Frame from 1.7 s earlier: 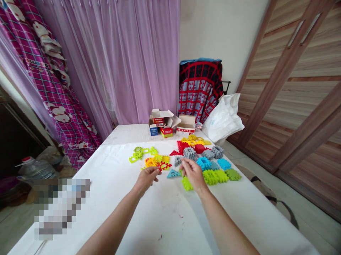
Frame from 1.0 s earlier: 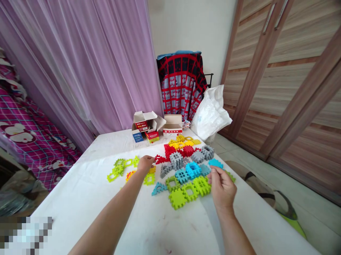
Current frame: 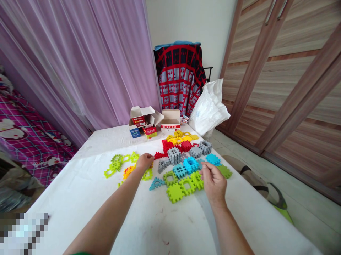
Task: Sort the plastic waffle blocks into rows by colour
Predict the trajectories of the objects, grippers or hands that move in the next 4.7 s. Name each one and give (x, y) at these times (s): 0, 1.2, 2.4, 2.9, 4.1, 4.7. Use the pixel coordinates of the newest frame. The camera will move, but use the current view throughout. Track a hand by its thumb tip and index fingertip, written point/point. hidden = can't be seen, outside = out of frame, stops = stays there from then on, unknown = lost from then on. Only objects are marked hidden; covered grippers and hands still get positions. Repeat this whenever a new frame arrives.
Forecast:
green square frame block: (148, 174) (148, 174) (137, 171) (158, 195) (210, 185) (206, 176)
left hand: (153, 158)/(153, 159) (156, 158)/(157, 156) (144, 169)/(144, 172) (152, 197)/(152, 202) (138, 196)/(142, 194) (140, 198)/(143, 196)
right hand: (204, 166)/(201, 165) (202, 166)/(199, 165) (203, 168)/(200, 166) (171, 204)/(166, 184) (200, 184)/(209, 181) (201, 181)/(208, 185)

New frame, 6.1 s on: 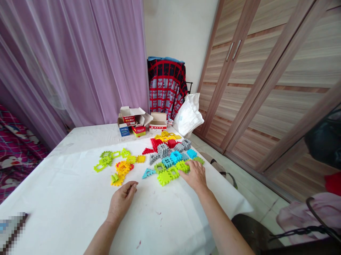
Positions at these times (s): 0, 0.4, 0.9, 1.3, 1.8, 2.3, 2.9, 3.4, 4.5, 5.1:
yellow square frame block: (119, 178) (119, 178) (119, 178) (119, 178) (119, 174) (131, 176) (143, 190) (146, 184) (166, 170) (165, 133)
left hand: (135, 186)/(137, 186) (135, 187)/(137, 186) (135, 186)/(137, 186) (132, 185)/(135, 183) (126, 175)/(125, 168) (128, 170)/(128, 174) (141, 180)/(142, 180) (143, 183)/(143, 183) (140, 177)/(144, 179) (134, 173)/(139, 179)
right hand: (181, 170)/(185, 165) (180, 168)/(184, 164) (180, 166)/(184, 163) (161, 173)/(160, 175) (161, 177)/(159, 178) (159, 179)/(158, 175) (147, 196)/(146, 182) (149, 191)/(149, 178) (169, 175)/(165, 164) (167, 141)/(165, 136)

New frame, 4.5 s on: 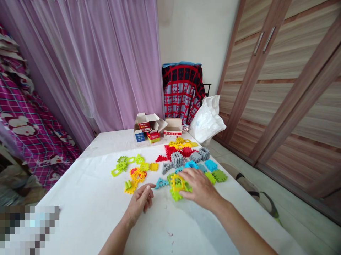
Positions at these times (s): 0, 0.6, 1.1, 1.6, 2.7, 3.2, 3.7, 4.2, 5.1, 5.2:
yellow square frame block: (178, 183) (180, 139) (176, 143) (180, 142) (184, 144) stops
green window waffle block: (123, 161) (123, 161) (123, 161) (123, 161) (122, 168) (143, 181) (157, 190) (165, 189) (212, 173) (210, 174)
left hand: (151, 187)/(156, 189) (145, 181)/(151, 188) unknown
right hand: (182, 188)/(178, 175) (182, 148)/(180, 142) (178, 150)/(174, 145) (179, 144)/(176, 143) (174, 184)/(169, 183) (149, 182)/(149, 177) (160, 186)/(158, 182) (167, 198)/(163, 181) (221, 180)/(211, 167) (217, 182)/(205, 169)

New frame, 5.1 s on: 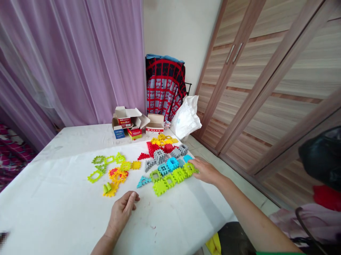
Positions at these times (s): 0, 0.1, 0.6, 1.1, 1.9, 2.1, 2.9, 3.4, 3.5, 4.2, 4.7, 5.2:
small green ridged piece: (108, 188) (108, 188) (108, 188) (108, 188) (120, 193) (128, 184) (132, 184) stops
green window waffle block: (126, 166) (126, 166) (126, 166) (126, 166) (126, 166) (126, 166) (124, 167) (138, 183) (142, 185) (149, 197) (158, 201) (173, 182)
left hand: (136, 193)/(138, 200) (136, 193)/(138, 200) (137, 193)/(138, 201) (131, 190)/(132, 196) (120, 196)/(121, 188) (128, 187)/(128, 179) (122, 165)/(123, 167) (138, 184)/(133, 187) (141, 187)/(136, 189) (148, 198)/(144, 206) (156, 201)/(154, 208) (128, 195)/(128, 198)
right hand: (196, 173)/(189, 162) (193, 175)/(184, 165) (188, 176)/(179, 167) (160, 181)/(153, 181) (146, 203)/(138, 205) (147, 202)/(139, 202) (148, 199)/(141, 199) (150, 194)/(147, 187) (151, 191)/(149, 185) (154, 200)/(152, 187) (163, 207)/(157, 192) (180, 189)/(174, 178)

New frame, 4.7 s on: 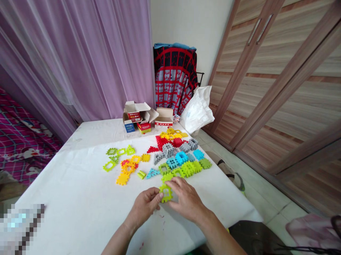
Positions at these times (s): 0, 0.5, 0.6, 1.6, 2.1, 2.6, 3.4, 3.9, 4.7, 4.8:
green window waffle block: (166, 193) (182, 175) (181, 173) (190, 158) (191, 165) (195, 167) stops
green square frame block: (110, 166) (110, 166) (110, 166) (110, 166) (110, 166) (110, 166) (107, 169) (126, 180) (178, 179) (181, 177)
left hand: (164, 192)/(162, 198) (138, 184)/(139, 187) (138, 184)/(139, 187) (138, 184)/(138, 187) (138, 184)/(139, 187) (137, 183)/(139, 187) (111, 170)/(108, 169) (120, 180)/(126, 184) (127, 182)/(129, 183) (129, 183)/(131, 183)
right hand: (171, 199)/(165, 184) (189, 183)/(183, 171) (187, 180)/(180, 170) (191, 165)/(187, 154) (196, 171)/(188, 162) (187, 167)/(181, 162) (165, 190)/(160, 188) (156, 194)/(149, 183) (179, 185)/(182, 178) (182, 182)/(184, 180)

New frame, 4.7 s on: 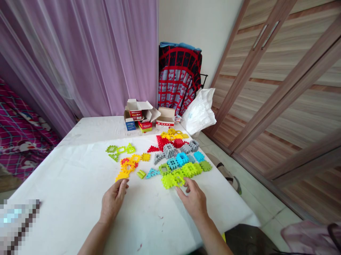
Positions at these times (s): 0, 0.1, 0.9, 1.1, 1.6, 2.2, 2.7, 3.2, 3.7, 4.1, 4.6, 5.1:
green triangular waffle block: (131, 149) (131, 149) (131, 149) (131, 149) (131, 149) (131, 149) (130, 150) (125, 165) (118, 165) (147, 186) (147, 189) (146, 193)
left hand: (126, 181)/(128, 182) (128, 183)/(130, 183) (128, 183)/(130, 184) (128, 184)/(130, 184) (127, 182)/(128, 182) (112, 164)/(113, 157) (129, 149)/(129, 144) (122, 167)/(124, 161) (120, 162)/(123, 162) (145, 183)/(146, 180) (154, 188)/(149, 186) (142, 195)/(145, 191)
right hand: (179, 186)/(182, 180) (182, 184)/(183, 181) (185, 184)/(181, 182) (183, 182)/(179, 180) (181, 183)/(177, 183) (164, 176)/(161, 174) (163, 178)/(160, 176) (162, 181)/(158, 180) (168, 183)/(165, 182) (171, 180)/(168, 179) stops

